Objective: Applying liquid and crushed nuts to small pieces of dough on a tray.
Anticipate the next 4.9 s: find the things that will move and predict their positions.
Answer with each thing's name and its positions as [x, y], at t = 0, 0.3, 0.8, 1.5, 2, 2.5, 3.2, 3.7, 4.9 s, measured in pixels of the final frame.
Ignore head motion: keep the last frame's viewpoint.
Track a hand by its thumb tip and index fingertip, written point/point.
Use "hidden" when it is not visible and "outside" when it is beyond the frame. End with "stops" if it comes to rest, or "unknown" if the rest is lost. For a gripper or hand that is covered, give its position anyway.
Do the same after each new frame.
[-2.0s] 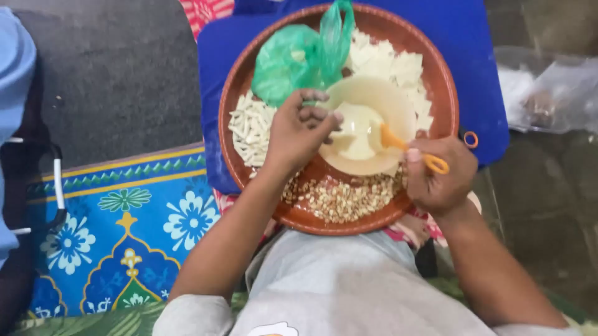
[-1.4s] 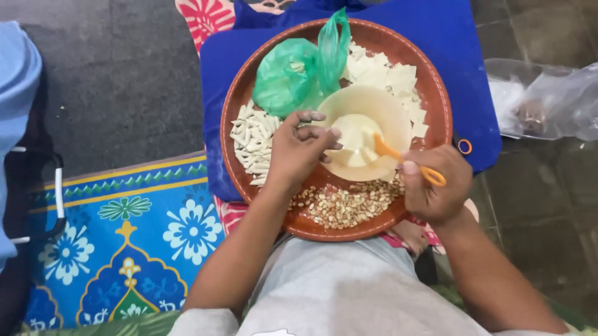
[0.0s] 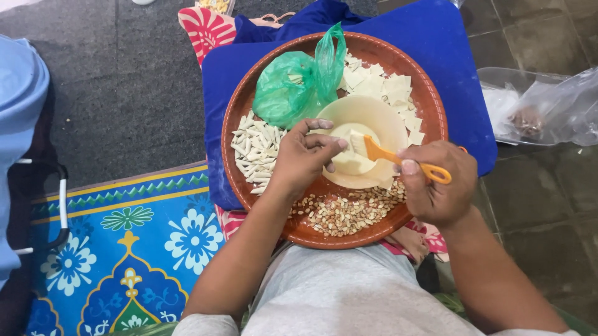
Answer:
orange pastry brush: [397, 160] [406, 140] [404, 156] [416, 133] [410, 146] [410, 145] [427, 138] [400, 139] [398, 133]
small pale dough wrapper: [349, 151] [350, 154] [350, 154] [354, 162] [352, 163] [353, 162] [351, 158] [340, 153] [354, 156]
left hand: [344, 142]/[330, 128] [346, 146]/[334, 130] [344, 145]/[331, 128] [344, 157]/[340, 133] [343, 159]/[341, 134] [343, 158]/[341, 135] [343, 149]/[334, 130] [334, 145]/[321, 127] [345, 159]/[341, 153]
right hand: [405, 162]/[399, 154] [419, 148]/[410, 138] [415, 153]/[405, 148] [433, 127]/[427, 124] [429, 139]/[420, 137] [426, 138]/[417, 141] [443, 130]/[428, 129] [409, 132]/[401, 133] [359, 158]/[363, 151]

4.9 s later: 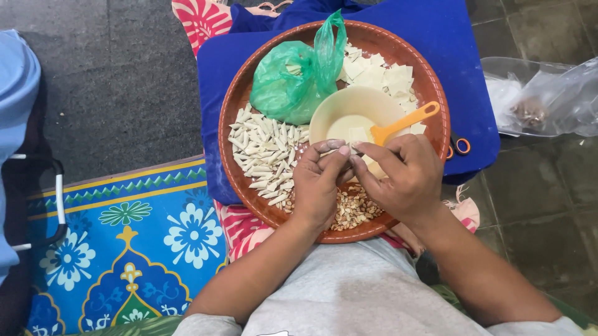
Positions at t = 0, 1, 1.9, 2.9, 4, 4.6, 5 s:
left hand: [343, 153]/[339, 147] [350, 159]/[337, 146] [347, 161]/[332, 146] [343, 164]/[336, 145] [349, 165]/[336, 142] stops
right hand: [357, 152]/[361, 145] [362, 150]/[367, 146] [361, 159]/[356, 152] [365, 155]/[367, 149] [364, 153]/[365, 148] [363, 158]/[365, 155] [366, 164]/[374, 146]

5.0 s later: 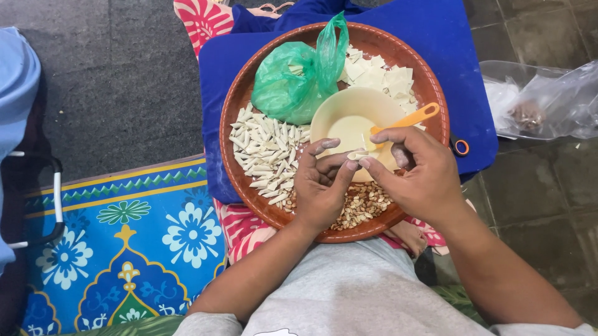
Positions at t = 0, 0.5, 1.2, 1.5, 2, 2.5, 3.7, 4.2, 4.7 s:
small pale dough wrapper: [357, 156] [357, 159] [359, 161] [357, 161] [359, 165] [347, 163] [327, 162] [326, 167] [339, 172]
left hand: [354, 166]/[337, 144] [357, 169]/[335, 147] [343, 162]/[331, 137] [347, 166]/[331, 138] [353, 168]/[335, 134] [341, 164]/[336, 128] [319, 163]/[323, 130] [317, 168]/[322, 133] [334, 175]/[326, 139]
right hand: [367, 162]/[375, 145] [368, 160]/[371, 156] [373, 163]/[367, 160] [371, 166]/[366, 163] [374, 169]/[370, 165] [384, 164]/[379, 161] [373, 172]/[367, 168] [365, 177]/[359, 173] [354, 185]/[351, 170]

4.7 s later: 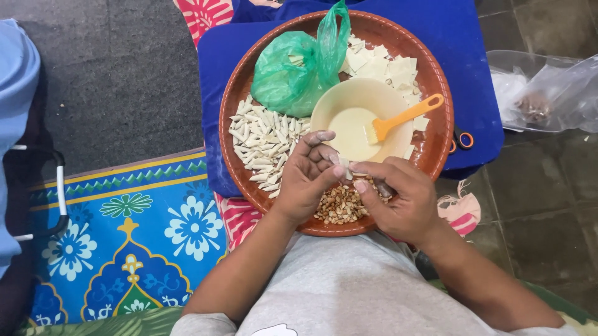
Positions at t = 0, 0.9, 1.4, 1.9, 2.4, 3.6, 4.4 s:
left hand: [337, 171]/[330, 134] [342, 174]/[325, 132] [256, 145]/[240, 110] [251, 129]/[245, 89] [239, 128]/[256, 101] [248, 132]/[246, 126] [342, 178]/[343, 174]
right hand: [358, 182]/[355, 166] [375, 176]/[372, 163] [398, 161]/[395, 151] [399, 159]/[397, 152] [398, 157]/[396, 152] [414, 156]/[415, 147] [351, 175]/[354, 164]

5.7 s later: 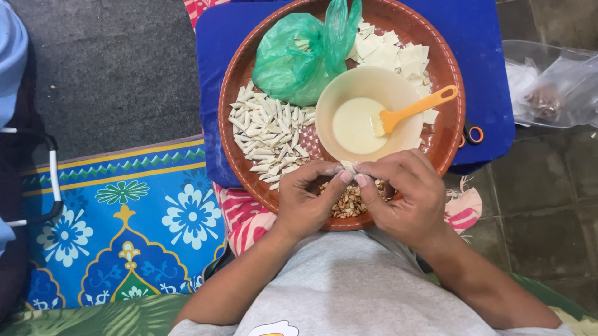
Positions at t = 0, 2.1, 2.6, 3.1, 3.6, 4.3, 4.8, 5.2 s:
small pale dough square: hidden hidden hidden hidden hidden hidden [350, 165] [339, 181]
left hand: [348, 176]/[346, 172] [296, 87]/[314, 59] [291, 59]/[306, 58] [290, 50]/[292, 46] [293, 68]/[296, 60] [299, 55]/[298, 53] [332, 168]/[335, 159] [331, 180]/[339, 179]

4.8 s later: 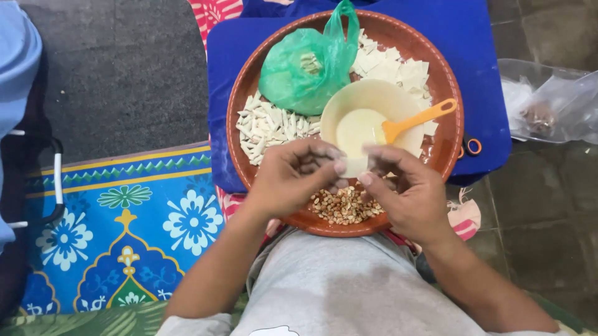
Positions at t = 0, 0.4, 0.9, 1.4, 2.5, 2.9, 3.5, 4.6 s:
small pale dough square: [354, 166] [343, 183] [316, 175] [328, 182] [348, 189] [351, 186] [348, 174] [346, 188]
left hand: [337, 169]/[340, 160] [335, 183]/[342, 182] [313, 179]/[315, 171] [321, 184]/[325, 177] [348, 194]/[347, 186] [347, 195]/[346, 182] [341, 185]/[341, 170] [344, 190]/[344, 200]
right hand: [362, 180]/[368, 149] [348, 191]/[346, 189] [350, 213]/[350, 203] [357, 211]/[358, 205] [354, 197]/[355, 191] [359, 191]/[360, 185] [350, 181]/[360, 164] [347, 194]/[350, 184]

